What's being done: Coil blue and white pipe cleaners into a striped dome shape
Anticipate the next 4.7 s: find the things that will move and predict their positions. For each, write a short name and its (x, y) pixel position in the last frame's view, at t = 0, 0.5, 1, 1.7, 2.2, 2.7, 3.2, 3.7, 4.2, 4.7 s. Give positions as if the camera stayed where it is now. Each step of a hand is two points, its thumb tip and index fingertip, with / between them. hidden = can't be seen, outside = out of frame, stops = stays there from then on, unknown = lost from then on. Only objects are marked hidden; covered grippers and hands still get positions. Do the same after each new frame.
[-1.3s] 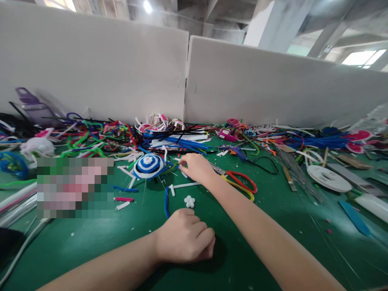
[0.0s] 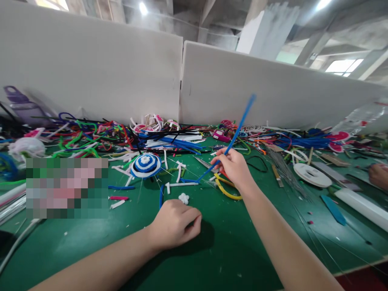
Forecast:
long blue pipe cleaner: (229, 147) (218, 153) (245, 165) (173, 141) (184, 142) (198, 142) (199, 140) (220, 166) (231, 162) (221, 215)
left hand: (197, 214)/(200, 221) (192, 197)/(187, 179) (189, 193)/(191, 196) (182, 185)/(184, 201) (185, 189)/(186, 204) (186, 192)/(186, 208) (185, 189)/(186, 204) (193, 198)/(192, 200) (204, 215)/(214, 211) (173, 182)/(177, 169)
right hand: (218, 156)/(217, 156) (207, 160)/(203, 164) (250, 150)/(242, 153) (207, 175)/(206, 164) (207, 177)/(207, 182) (194, 132)/(189, 130) (198, 147)/(194, 141) (213, 163)/(207, 164) (220, 165)/(210, 170) (199, 188)/(184, 177)

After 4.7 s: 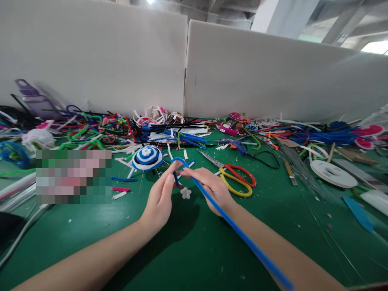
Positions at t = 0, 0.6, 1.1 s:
long blue pipe cleaner: (223, 213) (201, 205) (200, 210)
left hand: (172, 175)/(178, 162) (187, 186)/(188, 164) (182, 177)/(181, 161)
right hand: (200, 183)/(183, 171) (192, 175)/(190, 173) (191, 178)/(192, 176)

